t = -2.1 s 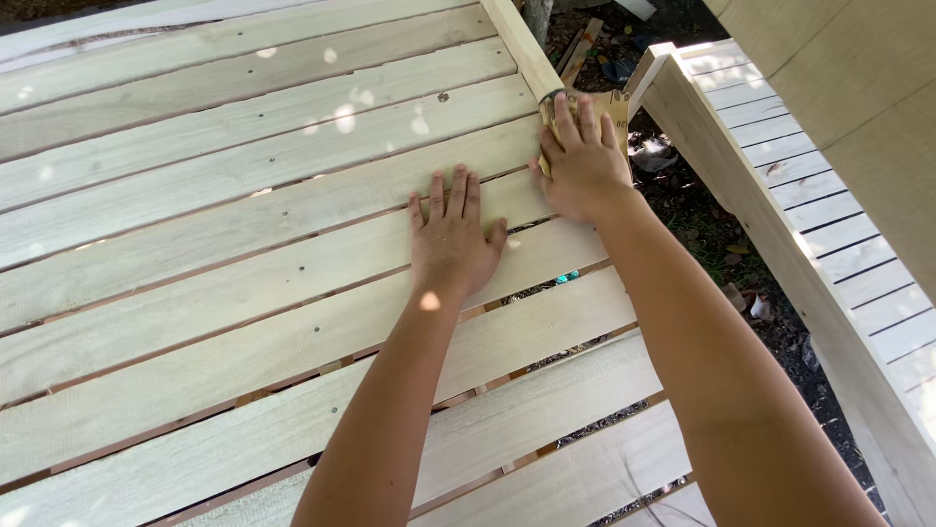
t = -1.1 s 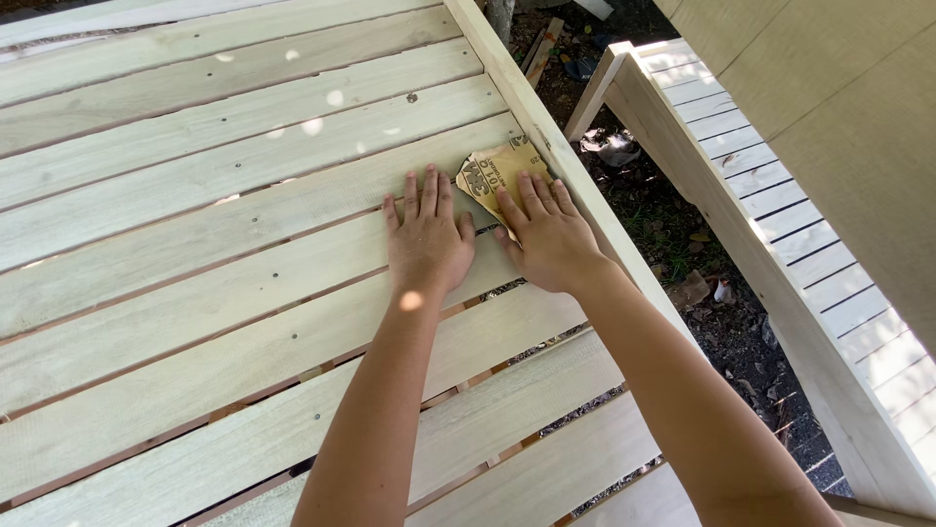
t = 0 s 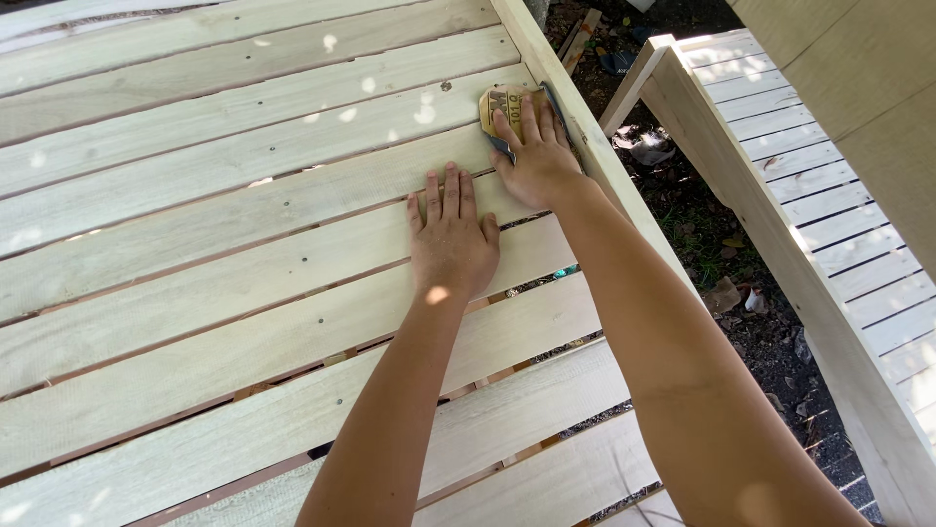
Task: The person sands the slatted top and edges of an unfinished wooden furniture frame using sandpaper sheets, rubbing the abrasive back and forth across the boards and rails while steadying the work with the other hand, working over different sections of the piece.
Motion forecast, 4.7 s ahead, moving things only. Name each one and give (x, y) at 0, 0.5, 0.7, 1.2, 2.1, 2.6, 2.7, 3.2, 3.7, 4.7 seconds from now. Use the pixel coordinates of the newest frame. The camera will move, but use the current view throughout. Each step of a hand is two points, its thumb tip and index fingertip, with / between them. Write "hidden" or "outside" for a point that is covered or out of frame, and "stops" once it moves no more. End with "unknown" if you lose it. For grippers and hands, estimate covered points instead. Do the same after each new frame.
crumpled tan sandpaper sheet: (522, 122) (565, 219) (525, 130) (580, 238) (560, 211) (542, 204) (565, 250) (528, 141) (538, 191) (528, 129)
left hand: (489, 214)/(461, 171) (487, 214)/(457, 169) (489, 217)/(461, 173) (487, 214)/(459, 169) (491, 214)/(463, 169) (479, 221)/(452, 176) (461, 247)/(430, 198) (438, 262)/(403, 217) (446, 247)/(404, 201) (448, 232)/(407, 189)
right hand: (492, 151)/(497, 106) (540, 267)/(530, 223) (489, 156)/(485, 119) (555, 288)/(554, 233) (538, 262)/(531, 213) (517, 259)/(522, 207) (528, 301)/(535, 243) (479, 163)/(481, 122) (491, 229)/(496, 174) (474, 161)/(482, 116)

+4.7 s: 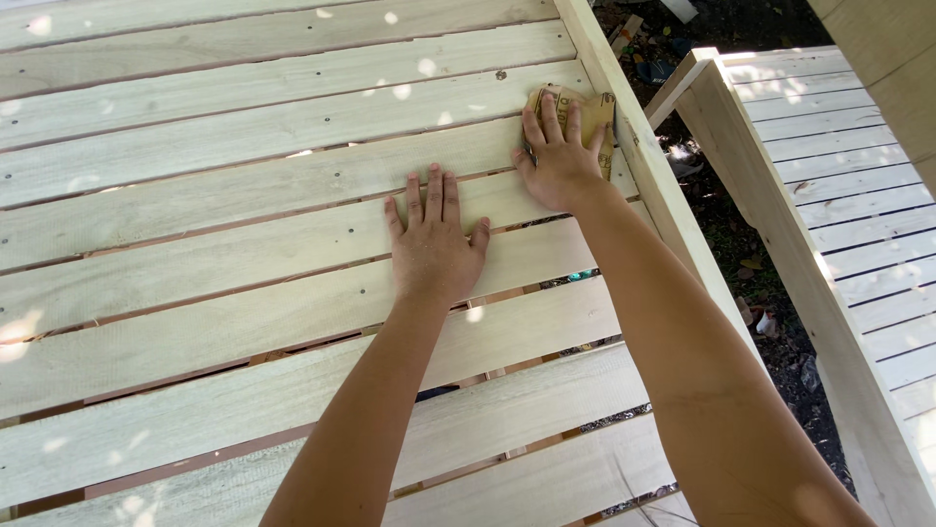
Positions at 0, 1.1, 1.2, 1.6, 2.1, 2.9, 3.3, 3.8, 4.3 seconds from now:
crumpled tan sandpaper sheet: (570, 127) (554, 241) (546, 193) (558, 210) (558, 179) (546, 257) (506, 242) (442, 217) (411, 180)
left hand: (482, 221)/(446, 174) (437, 255)/(401, 206) (437, 257)/(399, 210) (435, 245)/(393, 199) (441, 238)/(399, 193) (429, 237)/(392, 193) (377, 254)/(342, 213) (352, 248)/(322, 211) (349, 249)/(324, 213)
right hand: (513, 154)/(525, 110) (502, 279)/(513, 219) (492, 222)/(508, 167) (513, 252)/(520, 197) (501, 200)/(518, 153) (493, 293)/(497, 236) (452, 287)/(458, 226) (383, 262)/(385, 204) (349, 218)/(354, 162)

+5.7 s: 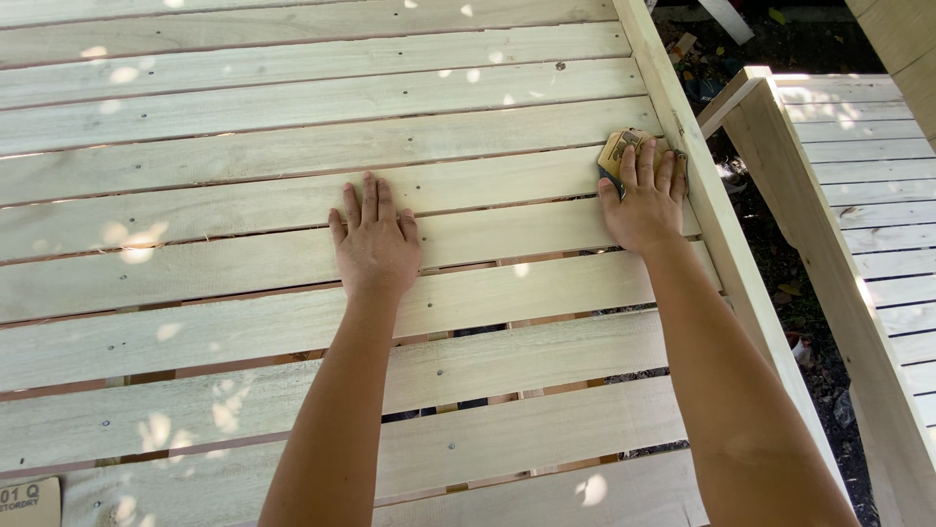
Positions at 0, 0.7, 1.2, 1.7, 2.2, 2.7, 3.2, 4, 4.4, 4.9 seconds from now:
crumpled tan sandpaper sheet: (641, 165) (560, 241) (586, 269) (607, 308) (569, 331) (478, 449) (471, 458) (448, 449) (578, 459) outside
left hand: (405, 212)/(379, 180) (413, 283)/(387, 242) (377, 329)/(351, 286) (360, 355)/(338, 309) (365, 386)/(357, 332) (256, 415)/(262, 360) (285, 422)/(267, 363) (291, 439)/(276, 377) (304, 462)/(289, 399) (299, 498)/(297, 437)
right hand: (596, 167)/(628, 125) (503, 263)/(516, 218) (524, 282)/(537, 234) (541, 316)/(562, 269) (533, 356)/(560, 313) (438, 471)/(454, 410) (413, 471)/(447, 418) (389, 478)/(421, 420) (518, 475)/(557, 427) outside

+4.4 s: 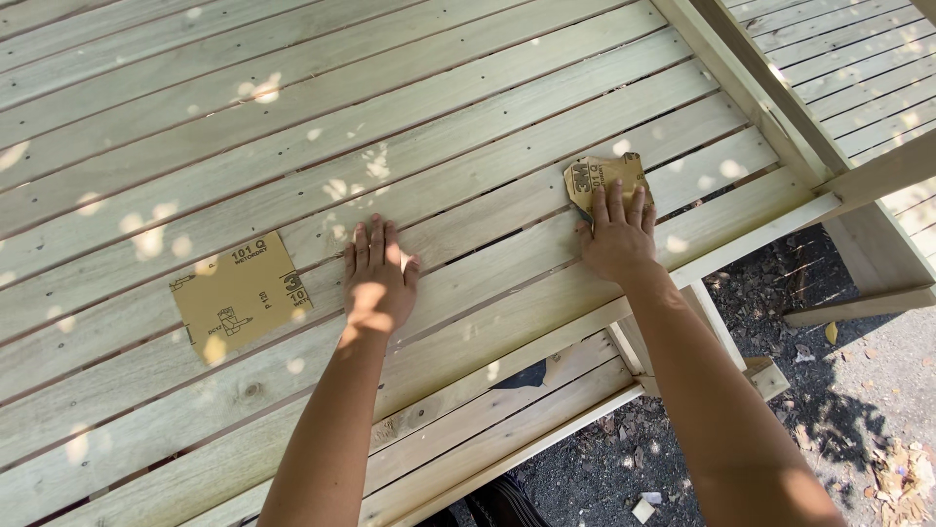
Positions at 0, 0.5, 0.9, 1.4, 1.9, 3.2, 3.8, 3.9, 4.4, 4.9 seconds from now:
crumpled tan sandpaper sheet: (607, 193) (513, 328) (633, 287) (630, 278) (498, 325) (497, 327) (424, 353) (418, 359) (562, 295) (569, 286)
left hand: (415, 257)/(387, 220) (423, 273)/(407, 232) (430, 290)/(414, 246) (417, 322)/(401, 286) (375, 339)/(367, 314) (364, 345)/(364, 343) (336, 350)/(325, 339) (337, 352)/(327, 339) (353, 349)/(345, 340) (345, 349)/(338, 340)
right hand: (569, 221)/(585, 185) (470, 357)/(485, 317) (583, 286)/(610, 259) (597, 302)/(606, 265) (476, 369)/(458, 333) (472, 356)/(471, 336) (397, 397)/(406, 375) (396, 407)/(397, 377) (538, 328)/(536, 304) (551, 319)/(546, 296)

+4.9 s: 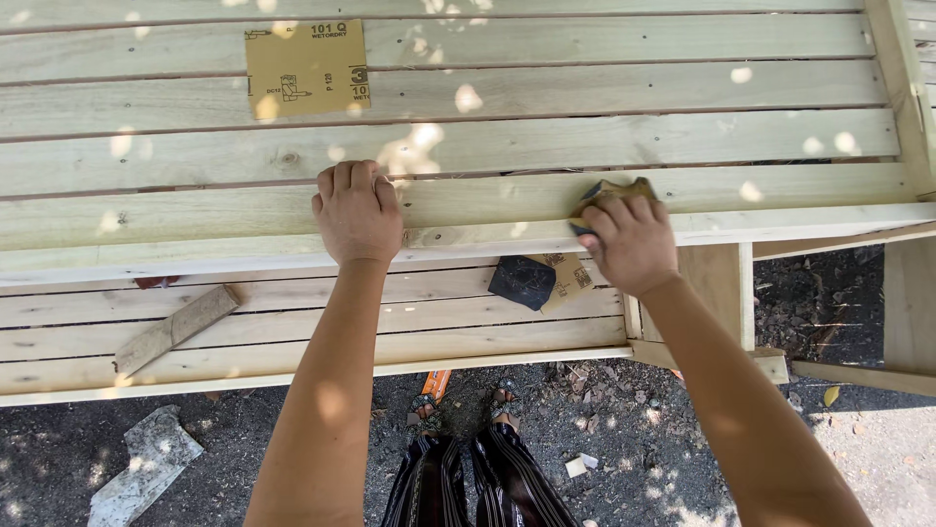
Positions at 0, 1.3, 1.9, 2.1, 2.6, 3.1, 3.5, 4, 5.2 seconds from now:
crumpled tan sandpaper sheet: (616, 209) (483, 219) (738, 211) (545, 213) (495, 217) (400, 216) (437, 213) (536, 210) (387, 202)
left hand: (381, 180)/(376, 172) (389, 182)/(384, 171) (392, 181)/(387, 172) (395, 179)/(390, 165) (466, 246)/(476, 218) (445, 253)/(445, 207) (484, 234)/(494, 187) (569, 239)/(584, 192) (442, 213)/(424, 178)
right hand: (583, 235)/(589, 213) (449, 260)/(448, 216) (688, 225)/(709, 189) (506, 240)/(512, 197) (496, 264)/(477, 230) (589, 194)/(590, 164) (613, 183)/(619, 152) (600, 176)/(612, 145) (596, 175)/(603, 150)

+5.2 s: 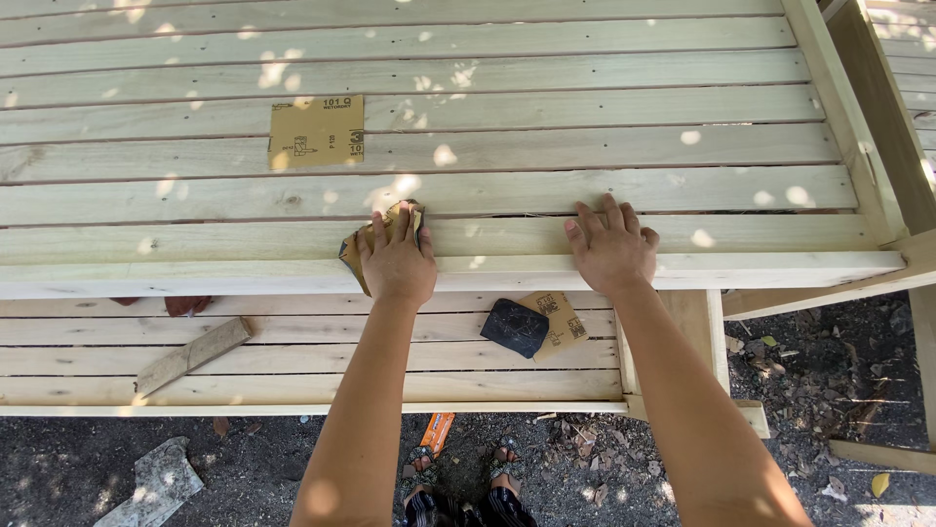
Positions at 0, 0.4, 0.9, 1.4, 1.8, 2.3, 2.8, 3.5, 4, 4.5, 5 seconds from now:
crumpled tan sandpaper sheet: (382, 244) (345, 249) (366, 263) (368, 283) (367, 283) (358, 261) (368, 279) (375, 277) (369, 255) (388, 268) (375, 259)
left hand: (430, 256)/(417, 225) (396, 249)/(376, 222) (406, 260)/(393, 222) (409, 271)/(399, 228) (404, 276)/(397, 234) (402, 270)/(395, 236) (410, 279)/(405, 235) (418, 276)/(411, 231) (415, 268)/(403, 228) (426, 263)/(413, 222) (419, 254)/(406, 218)
right hand: (571, 225)/(582, 204) (508, 239)/(519, 211) (483, 243)/(493, 213) (489, 239)/(496, 211) stops

